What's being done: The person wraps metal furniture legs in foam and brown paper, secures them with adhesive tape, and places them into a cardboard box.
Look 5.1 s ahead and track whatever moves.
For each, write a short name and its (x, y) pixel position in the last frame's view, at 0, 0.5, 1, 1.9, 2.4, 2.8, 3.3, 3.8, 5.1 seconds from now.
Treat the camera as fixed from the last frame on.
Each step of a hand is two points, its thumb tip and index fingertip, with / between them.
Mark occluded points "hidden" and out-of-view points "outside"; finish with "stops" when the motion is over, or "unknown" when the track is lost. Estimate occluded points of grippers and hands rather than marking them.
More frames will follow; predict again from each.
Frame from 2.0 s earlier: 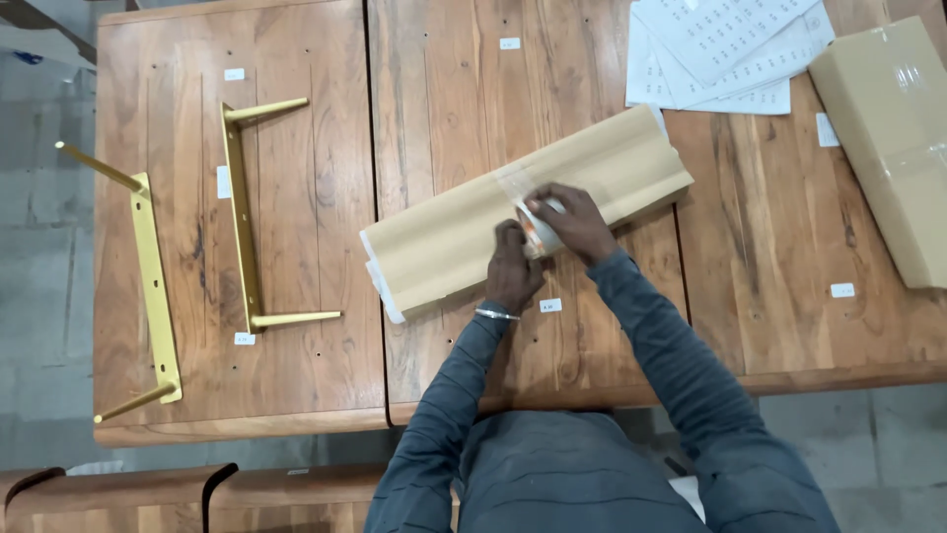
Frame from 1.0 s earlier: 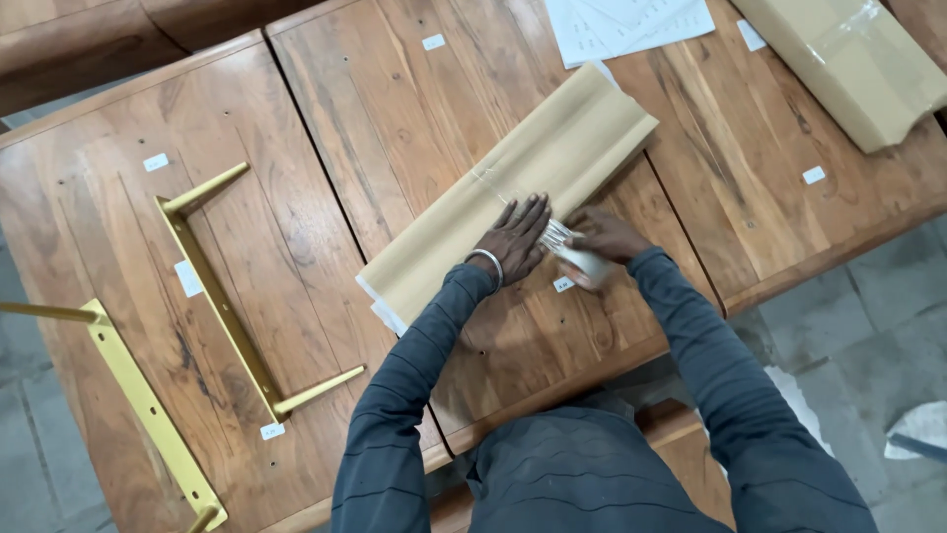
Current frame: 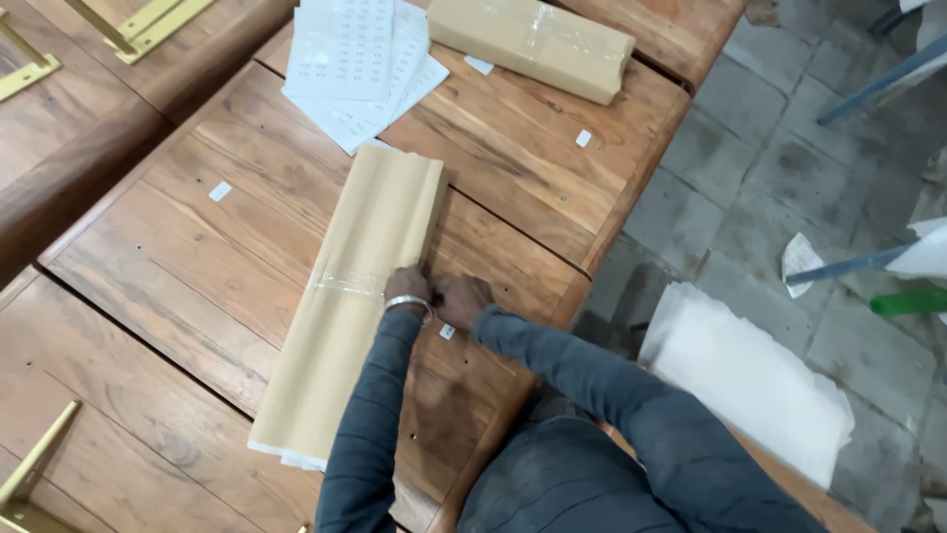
brown paper-wrapped package: (352, 292) (339, 291) (370, 292) (397, 288) (400, 280) (402, 276) (400, 281) (400, 281) (400, 290)
roll of adhesive tape: (483, 283) (499, 246) (513, 260) stops
left hand: (426, 276)/(420, 278) (415, 315)/(396, 303) (323, 426)/(316, 424) (301, 455)/(292, 466) (319, 432)/(302, 459) (341, 424)/(337, 433) (307, 435)/(334, 400) (304, 415)/(323, 403) (347, 414)/(308, 448)
right hand: (431, 301)/(438, 295) (481, 274)/(470, 230) (400, 173)/(403, 159) (457, 196)/(449, 182) (455, 187)/(449, 168) (456, 184)/(448, 167) (456, 188)/(447, 171) (454, 188)/(445, 171) (454, 191)/(440, 145)

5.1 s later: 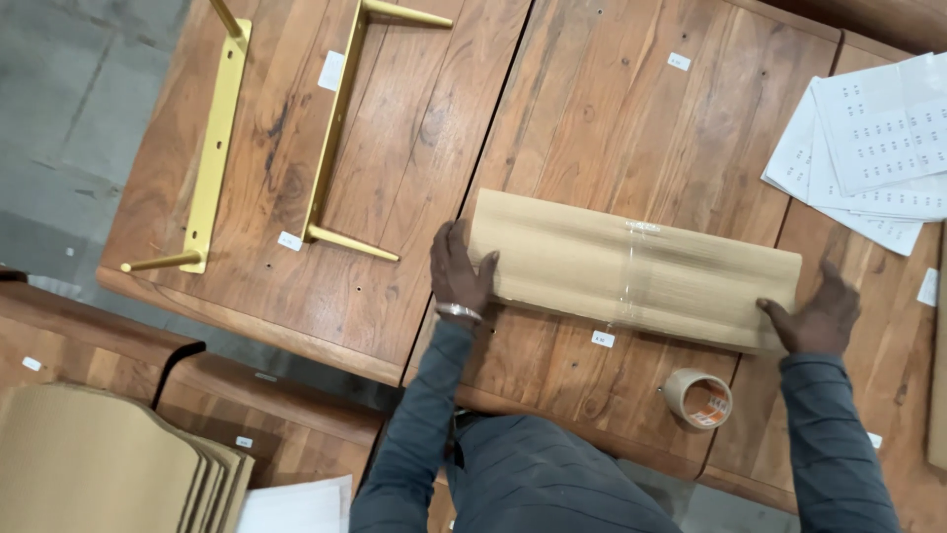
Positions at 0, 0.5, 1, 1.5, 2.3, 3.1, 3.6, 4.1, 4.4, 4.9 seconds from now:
brown paper-wrapped package: (633, 271) (615, 266) (613, 269) (610, 267) (616, 267) (635, 258) (647, 245) (662, 264) (702, 223) (597, 195)
left hand: (496, 251)/(457, 221) (554, 269)/(473, 231) (556, 267)/(500, 241) (549, 250)/(500, 233) (556, 302)/(488, 280) (533, 247)/(502, 215) (523, 228)/(495, 199) (532, 229)/(509, 203) (531, 249)/(513, 226) (514, 238)/(489, 209)
right hand: (761, 301)/(827, 274) (508, 250)/(472, 211) (505, 250)/(507, 230) (496, 223)/(486, 198) (502, 217)/(512, 218) (499, 206)/(484, 170) unknown

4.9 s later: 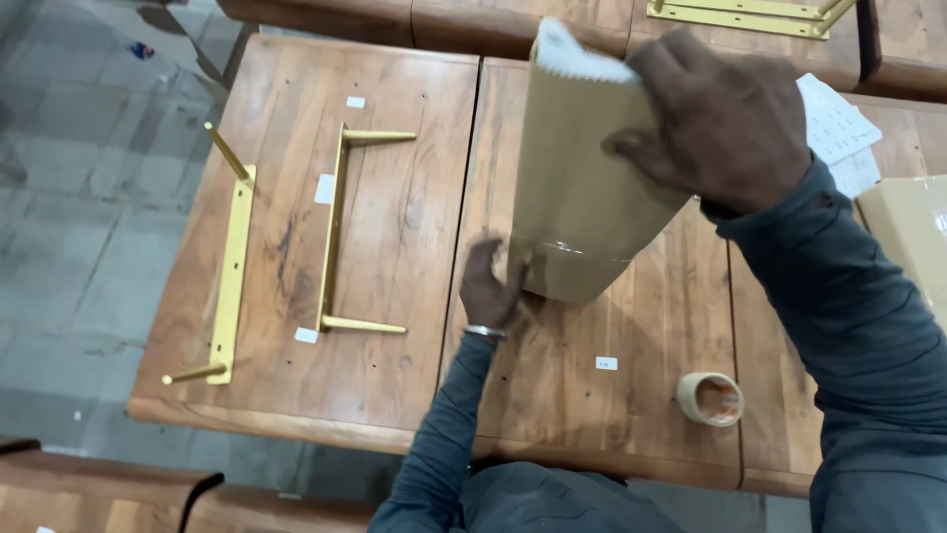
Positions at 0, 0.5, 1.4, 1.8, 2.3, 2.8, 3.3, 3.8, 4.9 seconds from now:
brown paper-wrapped package: (587, 185) (602, 188) (612, 188) (620, 183) (615, 178) (617, 166) (623, 174) (609, 198) (603, 192)
left hand: (529, 259)/(503, 242) (587, 127)/(569, 88) (593, 112)/(586, 98) (596, 104)/(583, 91) (601, 103)/(600, 67) (649, 105)/(595, 88) (680, 95)/(596, 101) (600, 121)/(574, 67) (579, 109)/(571, 79)
right hand: (610, 149)/(647, 67) (670, 127)/(682, 82) (643, 105)/(616, 65) (634, 97)/(636, 86) (622, 198)/(648, 137) (687, 156)/(685, 84) (709, 99)/outside (688, 122)/(740, 93) (695, 130)/(714, 108)

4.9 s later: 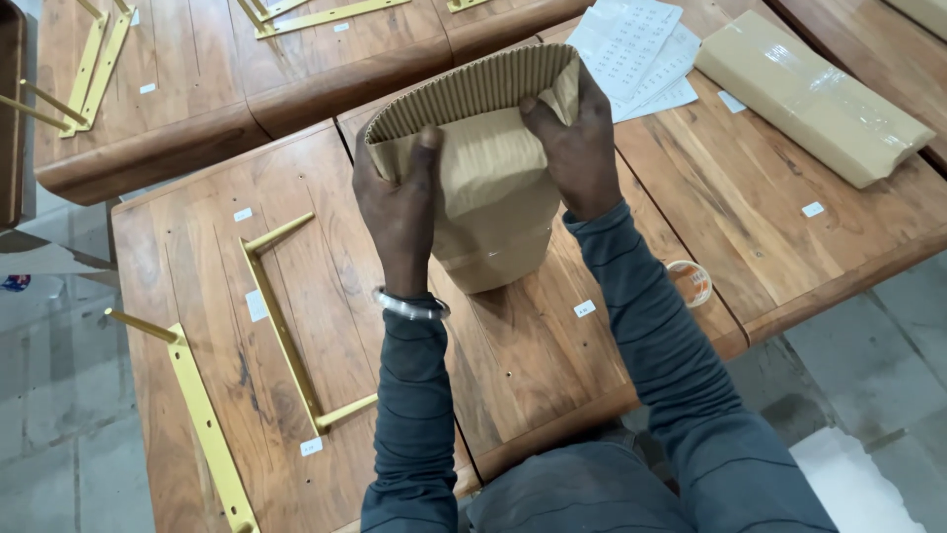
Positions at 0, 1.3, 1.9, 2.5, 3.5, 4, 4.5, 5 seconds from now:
left hand: (423, 134)/(402, 113) (456, 183)/(428, 144) (453, 166)/(435, 150) (443, 157)/(436, 156) (413, 120)/(366, 93) (410, 125)/(427, 96) (459, 164)/(457, 127) (472, 165)/(477, 134)
right hand: (527, 101)/(531, 76) (469, 180)/(472, 133) (496, 154)/(519, 111) (517, 128)/(569, 79) (527, 87)/(568, 39) (508, 78)/(503, 66) (515, 127)/(518, 118) (503, 102)/(503, 109)

